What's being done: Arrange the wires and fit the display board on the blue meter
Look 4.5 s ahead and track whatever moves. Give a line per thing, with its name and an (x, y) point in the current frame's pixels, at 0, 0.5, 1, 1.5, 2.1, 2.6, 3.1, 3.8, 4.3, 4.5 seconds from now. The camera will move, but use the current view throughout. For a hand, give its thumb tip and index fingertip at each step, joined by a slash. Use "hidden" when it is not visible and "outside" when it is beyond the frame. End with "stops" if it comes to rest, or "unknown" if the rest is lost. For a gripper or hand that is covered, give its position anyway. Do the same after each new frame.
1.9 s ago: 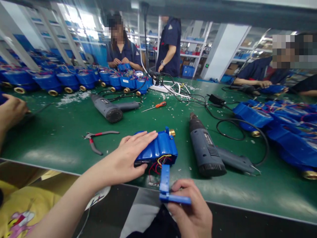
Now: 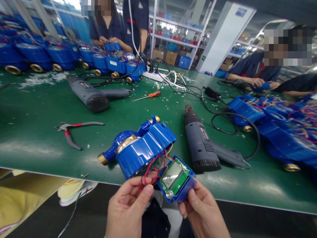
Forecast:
green LCD display board in blue holder: (175, 179) (175, 184) (172, 183) (180, 181) (176, 188) stops
left hand: (152, 184)/(147, 180) (140, 191)/(135, 189) unknown
right hand: (189, 187)/(179, 188) (191, 191)/(179, 192) (185, 191)/(176, 192) (197, 202)/(193, 191) (172, 169)/(165, 169) (161, 168)/(159, 177) (167, 170)/(168, 180) (166, 175)/(164, 180) (161, 175)/(161, 180) (164, 175)/(161, 183)

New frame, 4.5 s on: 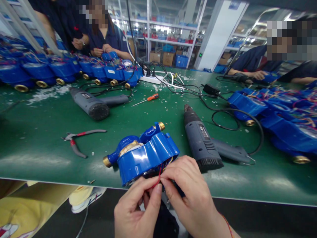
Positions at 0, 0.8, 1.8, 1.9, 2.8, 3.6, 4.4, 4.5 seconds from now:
blue water meter with brass fittings and wires: (145, 155) (145, 155) (144, 142) (141, 145) (121, 162) (130, 146) (136, 151) (136, 151)
green LCD display board in blue holder: (177, 189) (177, 189) (178, 179) (174, 176) (161, 153) (165, 164) hidden hidden
left hand: (160, 187)/(162, 183) (156, 183)/(157, 180) (151, 143)/(156, 130) (145, 140)/(148, 127) (145, 136)/(153, 124) (131, 163)/(139, 174) (141, 176)/(144, 181) (141, 173)/(147, 174)
right hand: (165, 177)/(163, 185) (211, 188)/(205, 201) (185, 176)/(183, 163) (182, 175)/(180, 162) (174, 143)/(171, 140) (176, 156)/(169, 150) (157, 170)/(154, 173) (158, 170)/(155, 175)

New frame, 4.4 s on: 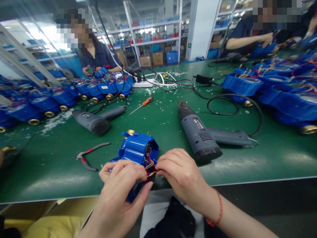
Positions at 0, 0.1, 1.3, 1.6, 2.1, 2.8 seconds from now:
blue water meter with brass fittings and wires: (136, 157) (136, 157) (138, 157) (139, 157) (133, 166) (139, 151)
left hand: (142, 178)/(145, 182) (142, 176)/(146, 175) (137, 158)/(139, 168) (146, 153)/(148, 158) (140, 143)/(136, 138) (136, 166)/(123, 145)
right hand: (156, 170)/(154, 173) (156, 170)/(155, 175) (159, 164)/(156, 169) (159, 158)/(157, 164) (161, 154)/(157, 161) (159, 155)/(155, 161)

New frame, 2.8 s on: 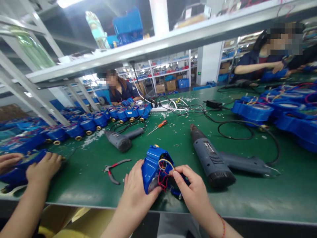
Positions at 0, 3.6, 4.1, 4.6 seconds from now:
green LCD display board in blue holder: (177, 187) hidden hidden (169, 196)
left hand: (153, 183)/(144, 162) (69, 141)/(79, 138) (21, 143)/(48, 144) (167, 186)/(171, 184)
right hand: (174, 173)/(171, 178) (140, 122)/(139, 124) (90, 138)/(91, 138) (152, 145)/(146, 150)

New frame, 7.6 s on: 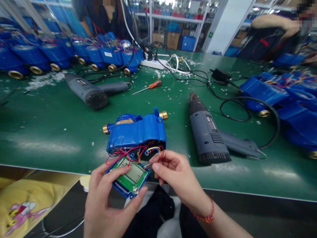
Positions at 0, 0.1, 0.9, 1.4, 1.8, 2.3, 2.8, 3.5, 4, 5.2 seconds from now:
green LCD display board in blue holder: (129, 177) (130, 176) (130, 175) (137, 180) (145, 184) stops
left hand: (137, 180)/(127, 168) (137, 180)/(127, 168) (139, 181)/(139, 170) (147, 166)/(152, 168) (146, 160)/(147, 169) (139, 160)/(139, 167) (139, 160)/(138, 168) (158, 152)/(158, 162) (158, 154)/(158, 158) (149, 160)/(157, 158)
right hand: (150, 165)/(152, 164) (149, 165)/(153, 166) (148, 165)/(153, 167) (151, 160)/(154, 166) (151, 162)/(155, 164) (153, 162)/(156, 167) (153, 162)/(154, 165) (156, 156)/(155, 164) (155, 159)/(161, 162) (164, 151)/(161, 156)

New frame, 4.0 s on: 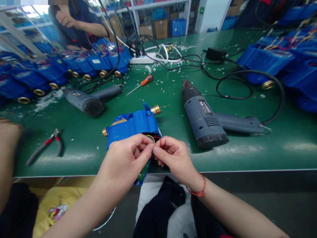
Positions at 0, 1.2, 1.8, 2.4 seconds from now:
green LCD display board in blue holder: (142, 173) (142, 173) (132, 170) (130, 170)
left hand: (152, 147)/(154, 151) (144, 153)/(151, 150) (139, 187)/(112, 172) (141, 177)/(118, 159)
right hand: (148, 151)/(156, 154) (157, 143)/(157, 148) (147, 148)/(148, 159) (152, 142)/(152, 150)

